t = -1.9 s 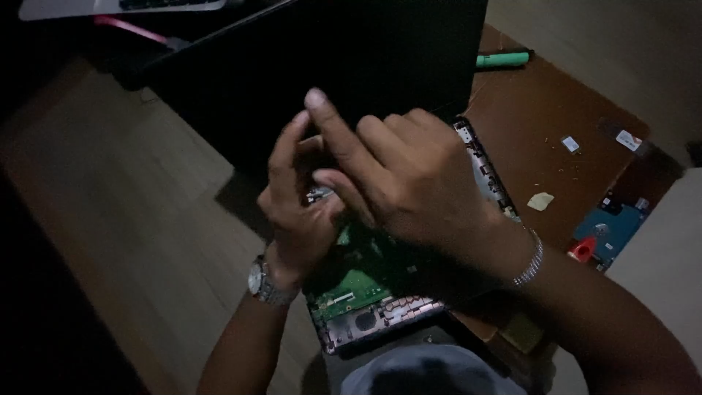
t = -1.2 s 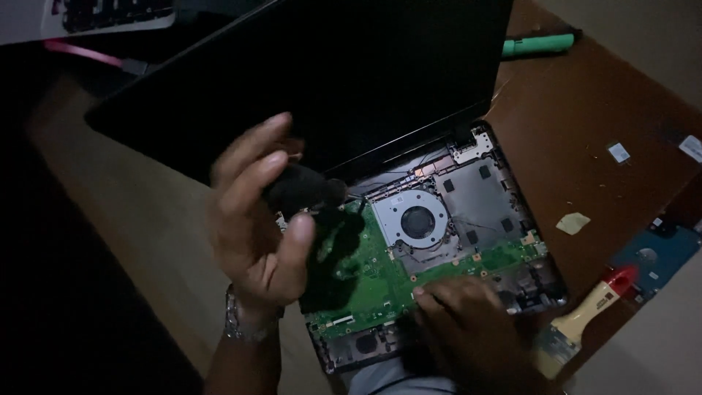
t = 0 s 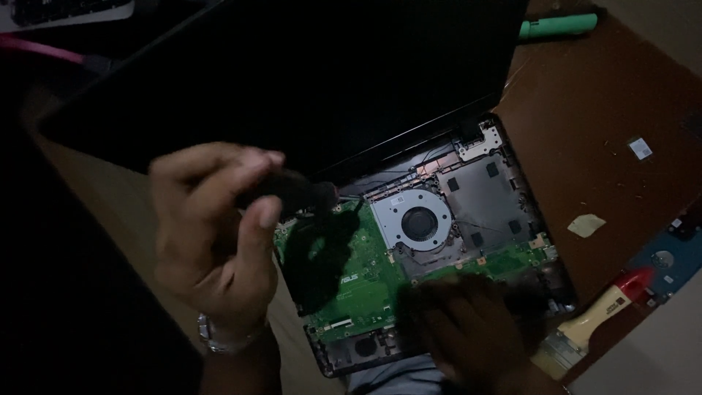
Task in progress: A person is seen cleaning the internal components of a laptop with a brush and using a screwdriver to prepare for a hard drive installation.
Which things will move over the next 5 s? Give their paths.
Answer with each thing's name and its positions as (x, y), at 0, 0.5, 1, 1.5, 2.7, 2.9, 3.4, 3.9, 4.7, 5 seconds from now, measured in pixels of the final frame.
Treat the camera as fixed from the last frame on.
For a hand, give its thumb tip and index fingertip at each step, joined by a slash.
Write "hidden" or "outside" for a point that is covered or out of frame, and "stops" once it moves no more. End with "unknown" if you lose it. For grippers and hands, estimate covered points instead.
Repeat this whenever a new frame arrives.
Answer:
black and red screwdriver: (302, 194) (300, 192) (299, 202) (309, 193) (318, 208) (326, 243) (347, 251) (320, 267) (369, 245) (361, 225)
left hand: (265, 196)/(258, 167) (312, 207)/(270, 172) (257, 214)/(284, 154) (298, 184)/(278, 147) (293, 160)/(276, 129) (310, 205)/(289, 154) (332, 219)/(335, 161) (300, 220)/(316, 169) (362, 260)/(353, 226) (335, 244)/(345, 196)
right hand: (428, 336)/(416, 301) (418, 326)/(414, 295) (415, 324)/(413, 293) (411, 333)/(410, 290) (414, 339)/(416, 314) (417, 354)/(411, 312) (412, 349)/(410, 310) (417, 346)/(416, 307) (403, 232)/(390, 210) (370, 220)/(371, 199)

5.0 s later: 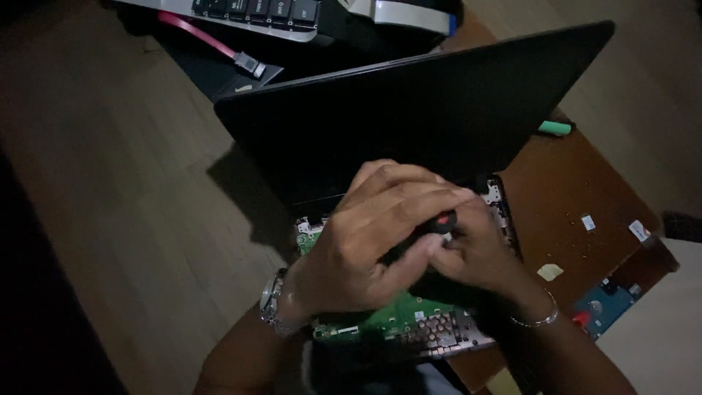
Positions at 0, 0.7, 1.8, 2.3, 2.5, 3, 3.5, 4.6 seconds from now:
black and red screwdriver: (430, 233) (421, 215) (454, 227) (502, 239) (550, 301) (432, 316) (435, 305) (444, 290)
opened black laptop with exposed motherboard: (389, 192) (389, 192) (404, 228) (407, 235) stops
left hand: (438, 237)/(457, 204) (445, 256)/(463, 222) (337, 296)/(304, 272) (339, 300)/(310, 264) (351, 300)/(336, 266) (411, 309)/(394, 249) (431, 306)/(404, 246) (433, 327)/(404, 247)
right hand: (418, 233)/(418, 218) (408, 243)/(413, 201) (429, 234)/(462, 192) (484, 240)/(522, 208) (521, 293)/(571, 262) (434, 351)/(429, 289) (440, 326)/(439, 268) (444, 320)/(452, 263)

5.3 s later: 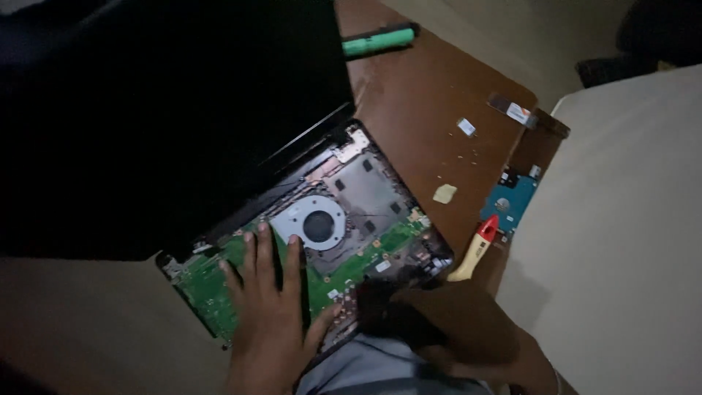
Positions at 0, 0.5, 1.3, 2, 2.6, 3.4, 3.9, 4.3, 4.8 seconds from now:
black and red screwdriver: (400, 318) (480, 282) (520, 195) (466, 235) (373, 213) (445, 272) (429, 279) (445, 269) (476, 231)
opened black laptop with exposed motherboard: (294, 219) (294, 219) (294, 219) (294, 219) (278, 235) (293, 229) (295, 237) (268, 245) (286, 229)
left hand: (341, 306)/(296, 235) (353, 316)/(352, 250) (397, 307)/(352, 232) (370, 327)/(340, 260) (227, 316)/(168, 303) (195, 327)/(199, 290) (214, 319)/(187, 307) (191, 335)/(178, 346) (477, 319)/(443, 273)
right hand: (412, 354)/(389, 301) (454, 304)/(461, 253) (499, 196)/(497, 188) (462, 248)/(463, 223) (393, 224)/(392, 207) (409, 251)/(380, 223) (420, 290)/(409, 288) (419, 249)/(419, 270) (454, 276)/(446, 269)

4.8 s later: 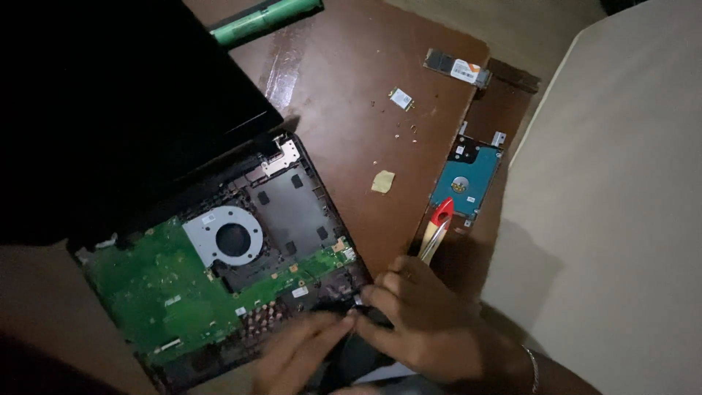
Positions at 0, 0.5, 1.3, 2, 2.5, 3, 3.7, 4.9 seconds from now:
black and red screwdriver: (404, 280) (368, 268) (363, 236) stops
small yellowish scrap of tape: (383, 181) (383, 181) (373, 178) (403, 288) (409, 332) (410, 307) (495, 179) hidden
left hand: (374, 380)/(354, 319) (395, 333)/(362, 325) (370, 299)/(354, 290) (384, 347)/(363, 291) (402, 353)/(411, 343) (406, 325)/(406, 318) (361, 331)/(364, 317) (379, 348)/(397, 340)
right hand: (366, 324)/(358, 316) (378, 322)/(361, 290) (395, 182)/(364, 166) (408, 283)/(407, 269) (530, 234)/(526, 243) (442, 301)/(432, 280) (507, 186)/(500, 166) (388, 328)/(380, 287)

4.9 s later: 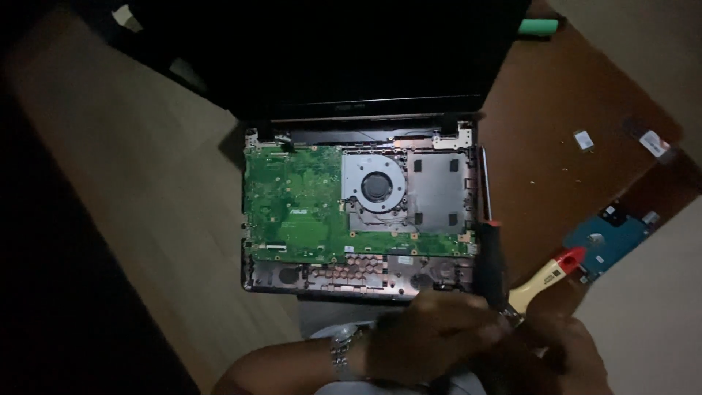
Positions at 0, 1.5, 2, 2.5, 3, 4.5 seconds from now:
hard drive with blue circuit board: (605, 238) (605, 238) (605, 238) (605, 238) (622, 249) (523, 353)
metal hard drive bracket: hidden hidden hidden hidden (618, 246) (497, 343)
left hand: (495, 331)/(503, 336) (401, 376)/(413, 375) (471, 377)/(470, 371) (550, 384)/(561, 356) (572, 380)/(578, 363) (497, 368)/(514, 287)
right hand: (459, 334)/(467, 293) (664, 296)/(657, 307) (650, 296)/(687, 288) (579, 287)/(673, 231) (585, 278)/(657, 236) (520, 371)/(537, 314)

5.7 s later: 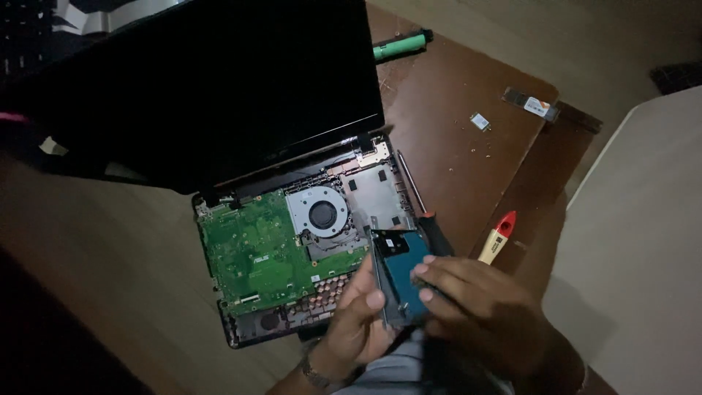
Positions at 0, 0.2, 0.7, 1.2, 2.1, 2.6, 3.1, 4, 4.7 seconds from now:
hard drive with blue circuit board: (404, 272) (413, 260) (455, 312) (480, 290) (451, 276) (400, 292) (394, 313) (554, 282) (550, 287)
metal hard drive bracket: (386, 280) (398, 279) (385, 276) (320, 285) (334, 280) (388, 294) (372, 306) (483, 218) (488, 200)
left hand: (381, 294)/(400, 243) (388, 287)/(403, 239) (375, 300)/(377, 227) (357, 319)/(332, 235) (324, 283)/(338, 224) (408, 317)/(379, 237) (365, 286)/(412, 307) (480, 211)/(474, 167) (481, 191)/(476, 156)
right hand: (429, 322)/(425, 291) (438, 306)/(440, 279) (486, 337)/(475, 311) (501, 300)/(519, 278) (460, 284)/(480, 242) (420, 307)/(412, 265) (392, 362)/(392, 265) (521, 329)/(571, 257) (524, 336)/(571, 264)

